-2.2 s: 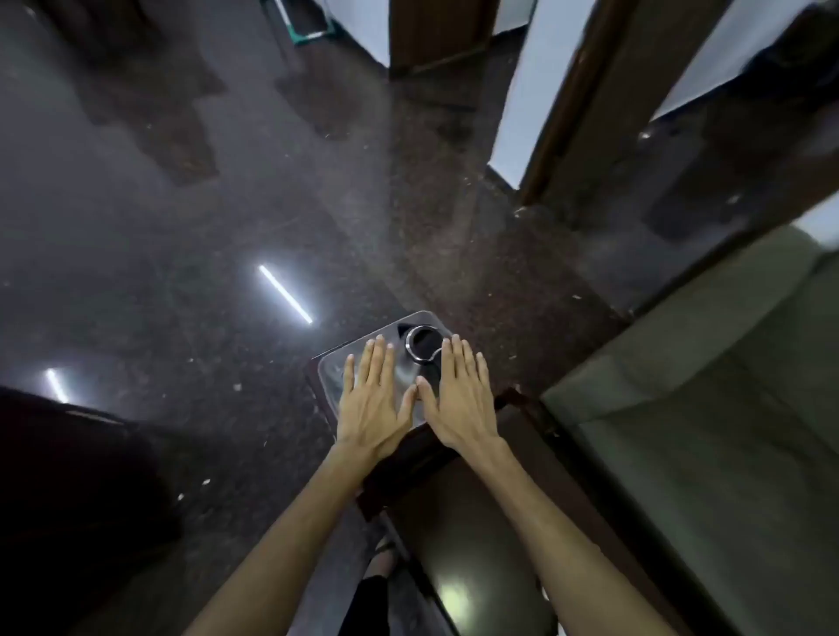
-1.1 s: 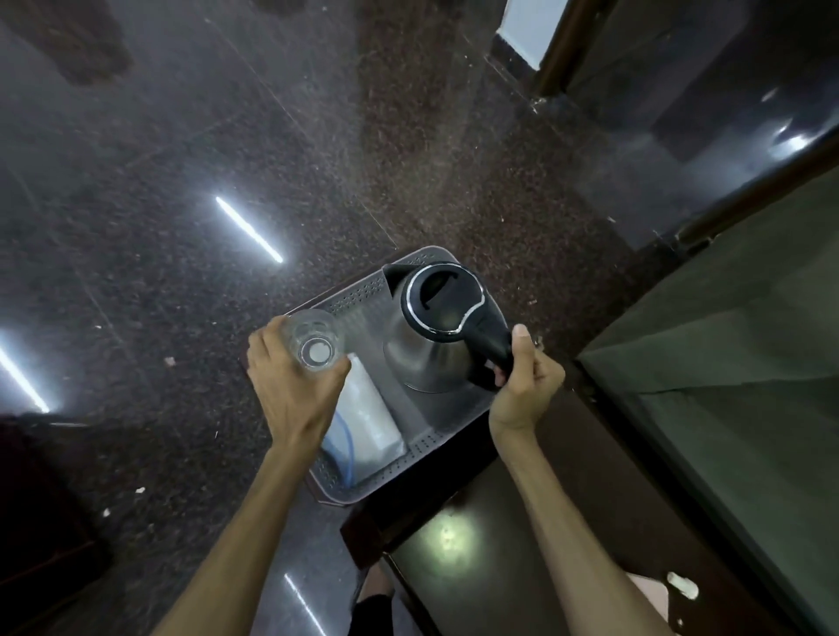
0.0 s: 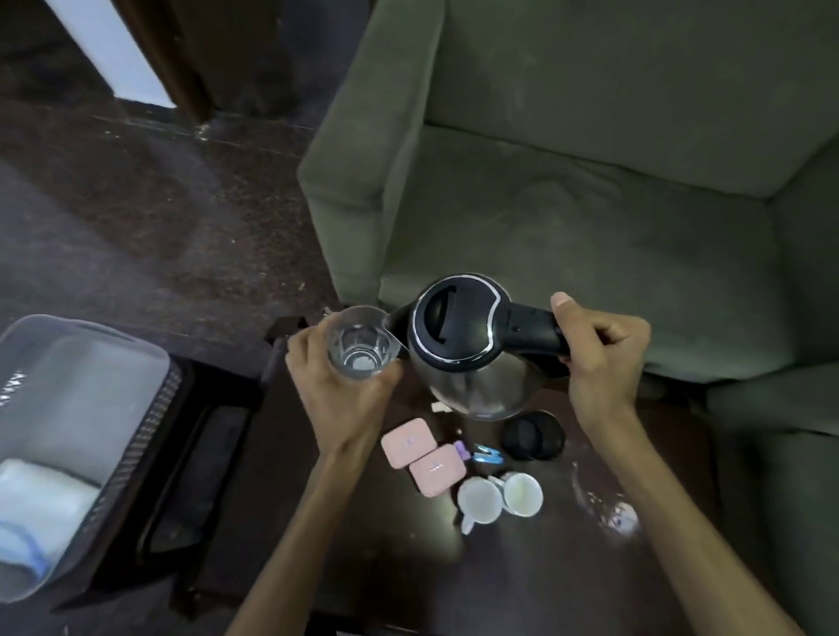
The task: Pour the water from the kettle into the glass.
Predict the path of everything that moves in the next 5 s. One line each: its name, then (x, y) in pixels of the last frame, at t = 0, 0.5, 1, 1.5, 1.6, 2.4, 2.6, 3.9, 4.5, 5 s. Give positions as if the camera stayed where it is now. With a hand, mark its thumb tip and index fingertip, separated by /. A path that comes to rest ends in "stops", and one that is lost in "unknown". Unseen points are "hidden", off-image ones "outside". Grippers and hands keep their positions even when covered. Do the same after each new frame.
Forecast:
steel kettle with black lid and handle: (469, 345) (640, 421) (659, 446) (666, 447) (665, 448) (660, 438) (656, 437) (645, 445) (664, 442) (661, 449)
clear drinking glass: (362, 344) (497, 398) (517, 421) (520, 423) (519, 424) (508, 422) (505, 422) (503, 419) (507, 411) (490, 410)
left hand: (392, 366)/(354, 316) (529, 424)/(495, 375) (545, 453)/(514, 400) (546, 454)/(514, 403) (545, 454)/(513, 403) (536, 452)/(502, 404) (533, 454)/(500, 405) (532, 455)/(503, 401) (536, 445)/(511, 395) (514, 443)/(493, 399)
right hand: (555, 292)/(561, 355) (674, 356)/(715, 414) (646, 370)/(694, 409) (650, 364)/(704, 407) (649, 364)/(701, 405) (635, 364)/(697, 400) (632, 364)/(686, 399) (631, 376)/(685, 419) (747, 385)/(754, 445) (751, 415)/(746, 478)

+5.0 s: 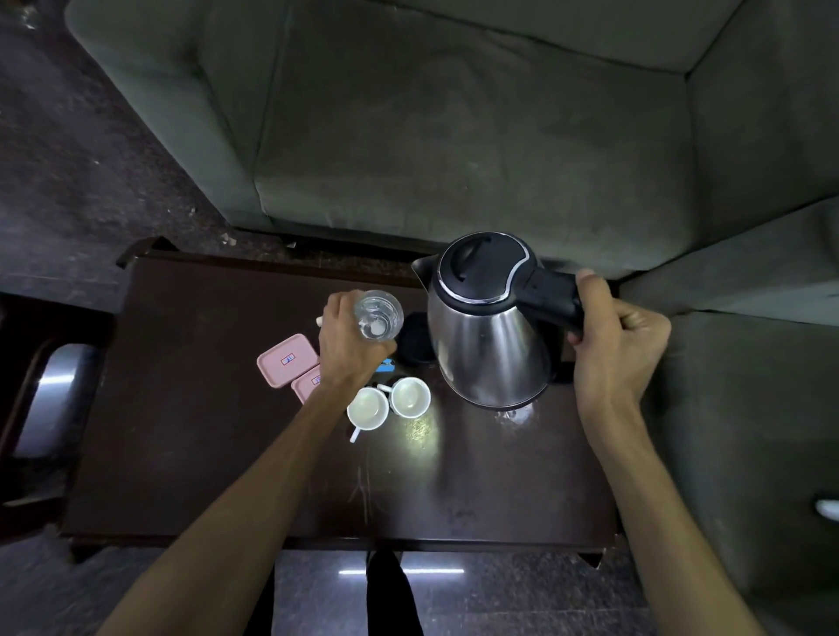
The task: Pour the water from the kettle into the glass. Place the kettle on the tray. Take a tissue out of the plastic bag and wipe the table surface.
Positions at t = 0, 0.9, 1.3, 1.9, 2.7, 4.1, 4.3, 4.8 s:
steel kettle with black lid and handle: (486, 319) (401, 307) (144, 291) outside outside stops
blue-zip plastic bag of tissues: hidden hidden outside outside outside (234, 388) (285, 380) (303, 387)
left hand: (391, 346)/(368, 303) (300, 313)/(307, 292) outside/(2, 288) outside outside (236, 423)/(230, 426) (282, 429)/(276, 429) (318, 413)/(315, 412)
right hand: (585, 271)/(575, 340) (468, 243)/(481, 322) (36, 191)/(103, 286) outside outside (262, 423)/(266, 422) (301, 428)/(308, 427) (333, 426)/(339, 440)

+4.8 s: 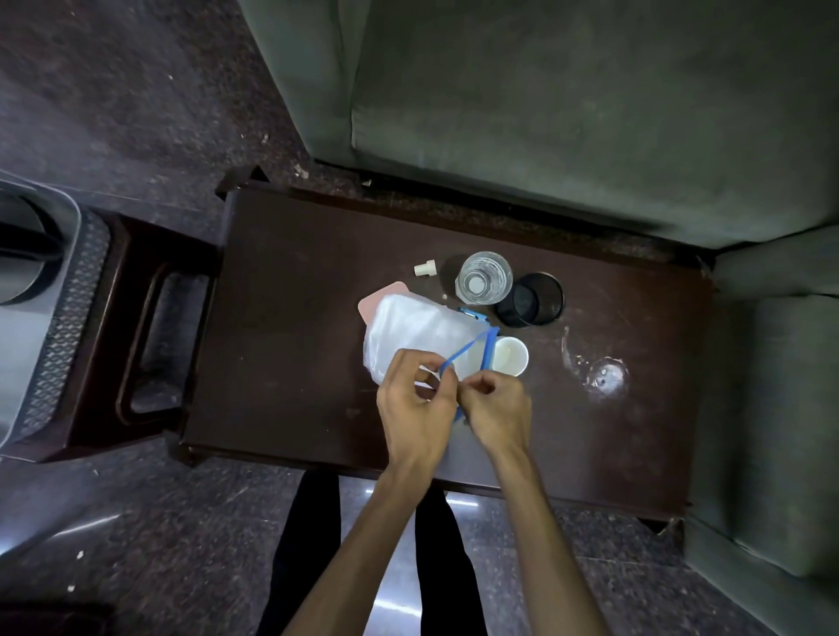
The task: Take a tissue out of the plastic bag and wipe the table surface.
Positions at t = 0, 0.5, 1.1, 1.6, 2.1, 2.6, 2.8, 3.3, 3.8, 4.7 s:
blue-zip plastic bag of tissues: (425, 341) (433, 338) (428, 343) (421, 338) (417, 339) (419, 339) (419, 339) (431, 331) (437, 335) (324, 326)
white tissue: hidden hidden hidden (494, 380) (488, 365) (500, 363) (493, 380) (559, 343) (534, 298) (541, 299)
left hand: (445, 369)/(445, 368) (462, 386)/(460, 381) (460, 375)/(460, 372) (458, 366)/(459, 364) (459, 369)/(459, 362) (468, 372)/(466, 366) (466, 378)/(463, 368) (454, 358)/(456, 347) (464, 360)/(463, 351) (376, 370)/(356, 355)
right hand: (453, 382)/(454, 396) (469, 374)/(482, 354) (469, 363)/(478, 380) (487, 361)/(486, 358) (467, 377)/(497, 356) (469, 372)/(495, 360) (492, 383)/(487, 365) (580, 323)/(584, 332) (539, 298)/(550, 270) (382, 376)/(371, 367)

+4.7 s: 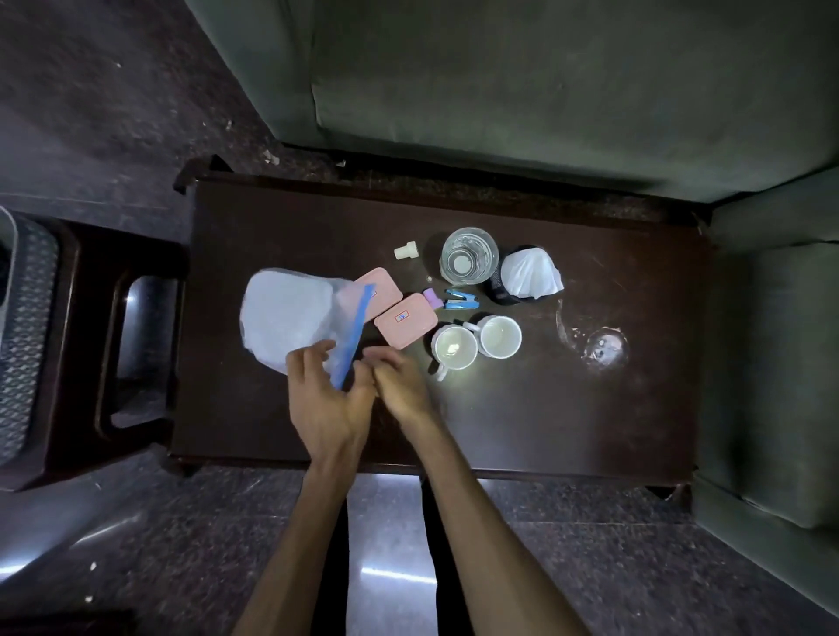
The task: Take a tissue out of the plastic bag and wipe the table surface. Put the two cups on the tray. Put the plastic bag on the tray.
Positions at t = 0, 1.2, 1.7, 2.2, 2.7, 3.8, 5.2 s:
blue-zip plastic bag of tissues: (302, 321) (248, 323) (248, 323) (248, 323) (248, 323) (231, 331) outside
white cup: (454, 348) (268, 326) outside outside outside stops
white cup: (498, 337) (321, 293) outside outside outside stops
left hand: (359, 364)/(336, 350) (295, 346)/(293, 368) outside outside outside (213, 386)/(207, 369) outside
right hand: (368, 369)/(356, 360) (340, 334)/(331, 321) outside outside outside (279, 311)/(256, 305) outside

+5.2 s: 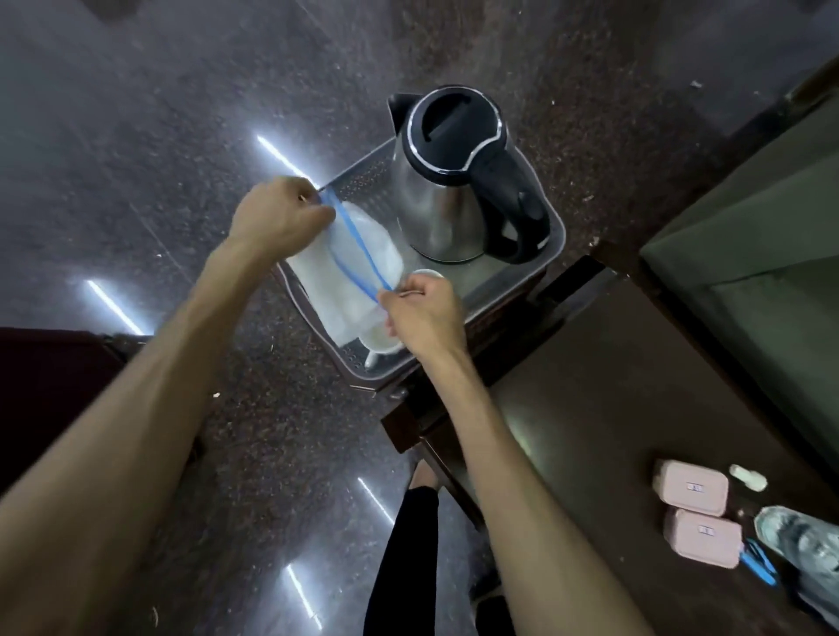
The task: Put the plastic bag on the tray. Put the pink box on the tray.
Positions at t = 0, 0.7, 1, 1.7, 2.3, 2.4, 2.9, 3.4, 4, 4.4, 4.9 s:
pink lidded box: (692, 486) (692, 486) (692, 486) (692, 486) (694, 488) (683, 477) (552, 353) (326, 232) (335, 243) (319, 247) (319, 247)
pink lidded box: (704, 538) (704, 538) (704, 538) (699, 535) (695, 533) (690, 526) (589, 394) (376, 271) (365, 274) stops
left hand: (325, 210)/(319, 211) (359, 269)/(352, 243) (418, 267)/(414, 266) (703, 522)/(704, 502) (683, 505)/(688, 465) (669, 494)/(674, 458) (557, 392)/(550, 333) (334, 267)/(315, 207) (350, 295)/(336, 236) (482, 337)/(479, 302) (689, 511)/(690, 473)
right hand: (381, 298)/(389, 311) (381, 281)/(398, 252) (474, 306)/(467, 298) (711, 530)/(714, 513) (666, 545)/(734, 552) (661, 544)/(728, 542) (575, 430)/(638, 392) (348, 309)/(412, 254) (350, 300)/(398, 254) (498, 340)/(514, 314) (710, 525)/(723, 507)

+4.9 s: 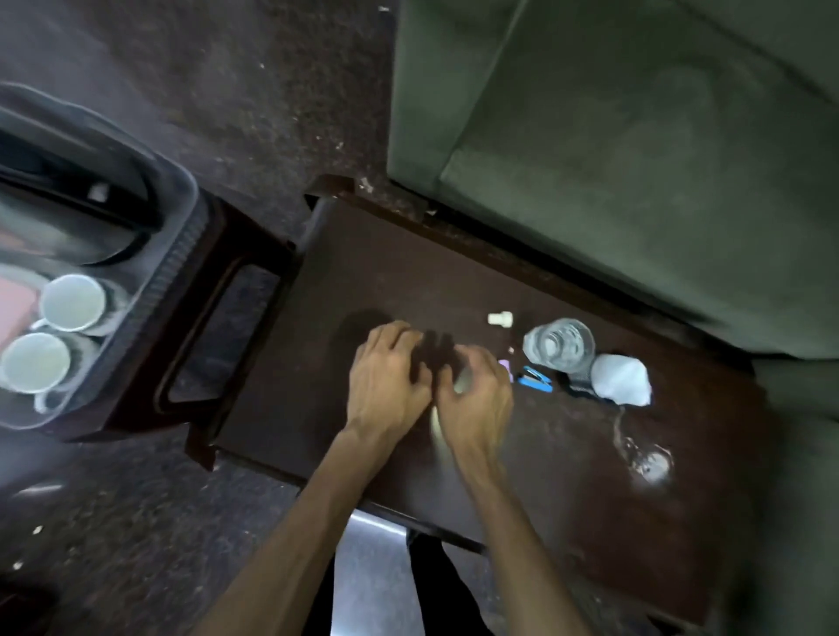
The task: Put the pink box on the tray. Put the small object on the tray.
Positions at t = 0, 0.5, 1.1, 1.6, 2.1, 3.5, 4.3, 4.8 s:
small cream bottle: (499, 319) (455, 316) (392, 313) (35, 297) (19, 260) stops
small purple bottle: (506, 368) (497, 370) (422, 338) (83, 294) (12, 278) hidden (6, 270) hidden
small blue stapler: (535, 380) (535, 380) (535, 380) (535, 380) (535, 380) (528, 381) (204, 311) (7, 274)
left hand: (420, 371)/(417, 339) (503, 344)/(517, 310) (397, 325)/(394, 307) (8, 297)/(7, 276) outside (509, 413)/(508, 387) (182, 317)/(185, 294) outside
right hand: (446, 372)/(454, 353) (504, 366)/(509, 375) (413, 329)/(421, 339) (34, 289)/(56, 286) outside/(3, 266) (523, 398)/(537, 379) (186, 334)/(205, 316) outside/(14, 259)

